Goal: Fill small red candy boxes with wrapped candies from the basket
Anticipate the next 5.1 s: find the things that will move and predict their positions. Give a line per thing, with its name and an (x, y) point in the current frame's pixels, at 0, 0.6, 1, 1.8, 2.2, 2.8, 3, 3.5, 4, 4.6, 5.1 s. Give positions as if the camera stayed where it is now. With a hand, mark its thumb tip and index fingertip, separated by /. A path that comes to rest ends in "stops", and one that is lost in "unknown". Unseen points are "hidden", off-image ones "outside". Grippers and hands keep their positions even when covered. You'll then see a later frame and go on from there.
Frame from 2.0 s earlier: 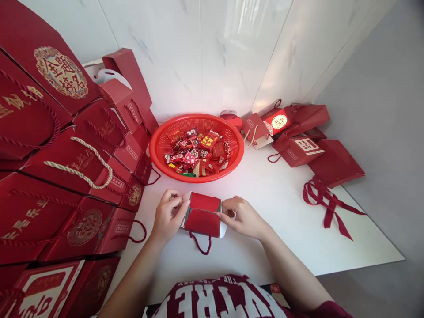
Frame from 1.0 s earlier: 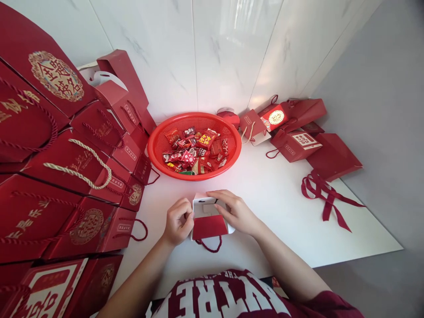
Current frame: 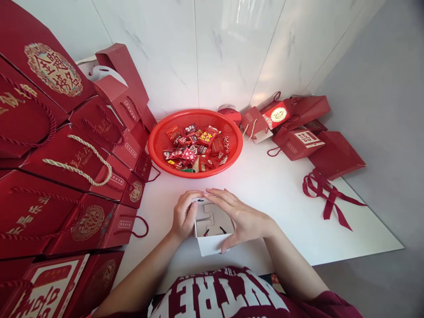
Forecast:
small red candy box with white interior: (213, 223) (211, 207) (211, 206) (219, 198) (218, 197) (219, 198) (218, 198) (218, 198) (214, 198) stops
white and green snack packet: (189, 170) (189, 170) (189, 170) (189, 170) (189, 170) (189, 170) (189, 170) (185, 164) (226, 158) (233, 155) (230, 156)
left hand: (196, 201)/(205, 197) (213, 231)/(194, 182) (213, 231)/(202, 191) (220, 218)/(211, 186) (218, 219)/(211, 183) (218, 221)/(212, 183) (218, 220)/(212, 183) (218, 220)/(212, 182) (214, 220)/(210, 184) stops
right hand: (221, 252)/(206, 195) (216, 232)/(216, 177) (216, 231)/(215, 185) (222, 222)/(225, 179) (227, 177)/(221, 178) (194, 151)/(180, 146) (181, 157)/(180, 157) (190, 165)/(190, 165) (221, 160)/(217, 160) (235, 141)/(214, 145) (221, 167)/(225, 126)

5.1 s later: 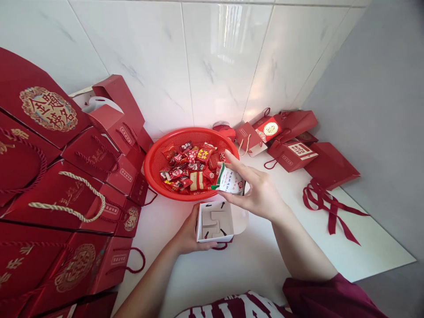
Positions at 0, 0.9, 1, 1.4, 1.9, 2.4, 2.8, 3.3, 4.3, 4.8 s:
white and green snack packet: (230, 180) (240, 165) (240, 166) (228, 178) (246, 184) (229, 176) (229, 183) (223, 185) (227, 176) (227, 185)
right hand: (222, 192)/(223, 152) (248, 148)/(225, 157) (245, 153)/(223, 158) (224, 201)/(216, 171) (250, 167)/(230, 194) (228, 183)/(223, 175) (226, 191)/(221, 181) (219, 199)/(218, 190) (223, 181)/(217, 174) (221, 191)/(227, 185)

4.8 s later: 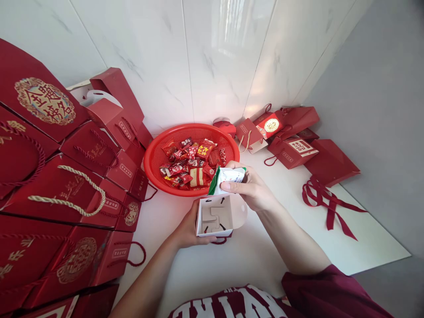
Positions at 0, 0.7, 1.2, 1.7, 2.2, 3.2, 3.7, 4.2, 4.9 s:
white and green snack packet: (227, 180) (216, 200) (208, 219) stops
red patterned candy packet with white edge: hidden (177, 170) (177, 170) (177, 170) (177, 170) (177, 170) (185, 165) (196, 158) (208, 179)
right hand: (221, 186)/(227, 180) (216, 203)/(219, 200) (211, 212)/(213, 214) unknown

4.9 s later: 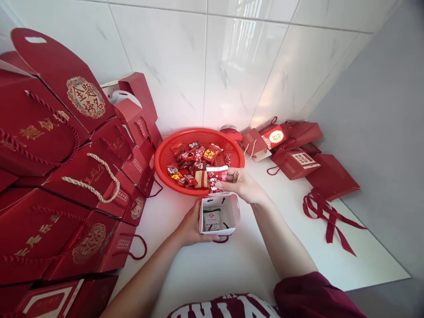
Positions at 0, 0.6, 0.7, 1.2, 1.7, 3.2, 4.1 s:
red patterned candy packet with white edge: (217, 178) (233, 163) (233, 165) (223, 176) (224, 172) (222, 173) (211, 188)
right hand: (216, 186)/(210, 176) (237, 151)/(221, 160) (235, 155)/(219, 162) (220, 173)/(212, 178) (216, 179)/(212, 172) (219, 168)/(206, 169) (212, 188)/(208, 168)

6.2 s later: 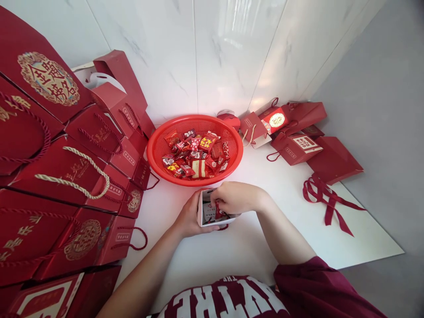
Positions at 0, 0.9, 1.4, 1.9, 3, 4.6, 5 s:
small red candy box with white interior: (215, 208) (215, 208) (214, 208) (214, 206) (220, 216) (221, 216) (217, 213)
red candy with white double-happiness label: hidden hidden hidden hidden (219, 189) (237, 184) (224, 181)
right hand: (223, 204)/(216, 210) (220, 198)/(219, 203) (212, 201)/(211, 205) (187, 172)/(189, 176) (221, 201)/(213, 185) (238, 195)/(239, 191) (226, 191)/(224, 182)

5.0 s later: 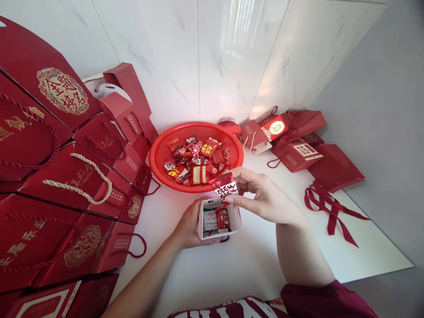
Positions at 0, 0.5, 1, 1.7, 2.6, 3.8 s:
small red candy box with white interior: (218, 220) (217, 217) (222, 227) stops
red candy with white double-happiness label: (225, 188) (224, 185) (232, 189) (230, 205) (215, 191) (216, 189)
left hand: (219, 242)/(210, 199) (217, 240)/(209, 198) (213, 247)/(208, 202) (215, 201)/(210, 207) (205, 189)/(215, 186) (218, 193)/(215, 197)
right hand: (227, 198)/(225, 189) (225, 198)/(221, 189) (236, 206)/(225, 191) (233, 211)/(219, 202) (227, 197)/(226, 201) (224, 195)/(232, 202)

